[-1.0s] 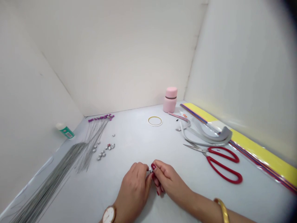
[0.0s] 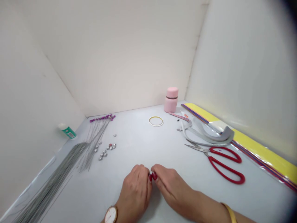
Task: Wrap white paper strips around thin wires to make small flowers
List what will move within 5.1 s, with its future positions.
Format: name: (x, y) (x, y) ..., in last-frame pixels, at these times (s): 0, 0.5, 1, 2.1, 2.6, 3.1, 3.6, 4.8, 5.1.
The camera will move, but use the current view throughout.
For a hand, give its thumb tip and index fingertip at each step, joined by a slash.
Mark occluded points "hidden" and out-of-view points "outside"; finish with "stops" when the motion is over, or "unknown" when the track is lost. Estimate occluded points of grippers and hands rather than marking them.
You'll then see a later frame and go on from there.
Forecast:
left hand: (146, 176)/(150, 185) (148, 178)/(150, 187) (148, 181)/(150, 190) (150, 168)/(148, 182) (150, 169)/(148, 180) (147, 174)/(151, 174) (148, 173)/(152, 175) (145, 173)/(149, 181) (148, 175)/(151, 187)
right hand: (155, 176)/(156, 185) (155, 175)/(158, 186) (156, 182)/(157, 189) (159, 178)/(156, 185) (155, 178)/(153, 183) (153, 171)/(155, 185) (153, 174)/(154, 184) stops

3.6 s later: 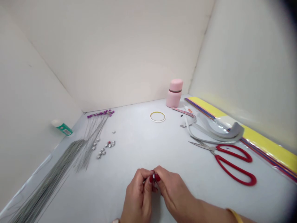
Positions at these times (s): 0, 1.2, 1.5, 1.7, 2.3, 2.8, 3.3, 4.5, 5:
left hand: (151, 177)/(155, 178) (147, 176)/(152, 184) (150, 179)/(154, 191) (151, 180)/(154, 190) (151, 177)/(153, 188) (153, 178)/(155, 193) (151, 174)/(153, 185) stops
right hand: (156, 177)/(157, 187) (156, 176)/(159, 190) (157, 178)/(161, 193) (157, 181)/(161, 192) (156, 176)/(160, 188) (158, 178)/(162, 194) (157, 173)/(158, 185) (155, 175)/(156, 189) (155, 176)/(155, 190)

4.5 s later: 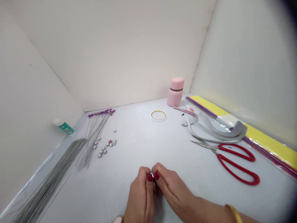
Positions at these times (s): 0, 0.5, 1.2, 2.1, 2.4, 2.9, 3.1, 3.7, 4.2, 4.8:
left hand: (151, 174)/(154, 187) (150, 174)/(154, 186) (149, 173)/(153, 186) (150, 171)/(151, 178) (148, 172)/(153, 177) (151, 174)/(155, 182) (152, 174)/(155, 184) (151, 174)/(155, 180) (152, 180)/(158, 177) (151, 169)/(152, 178)
right hand: (156, 174)/(158, 188) (156, 175)/(156, 189) (155, 172)/(156, 186) (159, 172)/(152, 175) (158, 173)/(150, 172) (157, 174)/(150, 180) (157, 174)/(151, 183) (157, 173)/(149, 172) (164, 180)/(154, 175) (157, 170)/(157, 181)

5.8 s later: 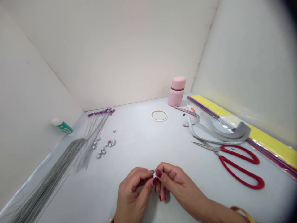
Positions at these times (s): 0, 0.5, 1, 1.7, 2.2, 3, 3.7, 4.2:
small silver-white paper star: (155, 175) (154, 174) (156, 174) (155, 177) (156, 182) (153, 178) (157, 184) (157, 183)
left hand: (152, 180)/(156, 177) (151, 179)/(156, 182) (152, 177)/(156, 179) (156, 182)/(158, 193) (154, 184)/(155, 197) (152, 181)/(156, 189) (157, 187)/(159, 198) (155, 186)/(156, 205)
right hand: (157, 170)/(156, 183) (159, 178)/(152, 180) (158, 176)/(153, 178) (159, 178)/(154, 186) (161, 184)/(163, 197) (161, 178)/(157, 186) (159, 183)/(160, 192) (162, 185)/(163, 200)

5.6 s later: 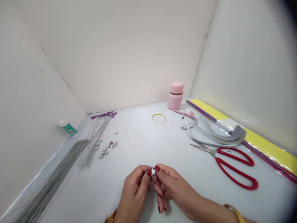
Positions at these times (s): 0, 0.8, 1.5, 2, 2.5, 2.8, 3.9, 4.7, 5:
small silver-white paper star: (154, 172) (134, 156) (120, 145) (120, 145) hidden hidden hidden hidden hidden
silver-white paper strip: hidden hidden hidden hidden hidden hidden (137, 166) (136, 154) (146, 164)
silver-white paper strip: hidden hidden hidden hidden hidden hidden (140, 165) (151, 149) (172, 155)
left hand: (149, 170)/(156, 173) (122, 163)/(116, 151) (147, 197)/(158, 194) (156, 198)/(157, 205) (151, 193)/(159, 198) (143, 197)/(155, 207) (141, 172)/(141, 183) (132, 166)/(137, 174) (140, 170)/(141, 181)
right hand: (155, 166)/(155, 180) (153, 172)/(154, 183) (159, 169)/(162, 175) (151, 149)/(150, 145) (126, 147)/(125, 138) (178, 133)/(178, 128) (144, 177)/(147, 183) (158, 151)/(159, 160) (172, 137)/(175, 142)

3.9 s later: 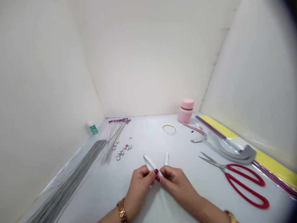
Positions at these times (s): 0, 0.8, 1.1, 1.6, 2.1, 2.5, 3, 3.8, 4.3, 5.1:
silver-white paper strip: (153, 166) (154, 155) (161, 165) (154, 173) (154, 196) (158, 192) (157, 172) (166, 157) (165, 171) (167, 170)
silver-white paper strip: (154, 167) (165, 153) (183, 162) (190, 165) (222, 126) (192, 153) stops
left hand: (158, 170)/(156, 181) (150, 164)/(154, 171) (157, 169)/(157, 178) (155, 168)/(155, 178) (152, 166)/(154, 175) (152, 167)/(156, 176) (146, 163)/(147, 168) (142, 169)/(143, 161) (165, 186)/(167, 181) (156, 177)/(160, 174)
right hand: (159, 176)/(161, 182) (172, 155)/(173, 163) (184, 145)/(187, 150) (203, 139)/(206, 143) (225, 136)/(224, 134) (180, 154)/(175, 153) (167, 175)/(164, 181) (174, 161)/(169, 161) (170, 168)/(165, 167) (167, 166)/(165, 170)

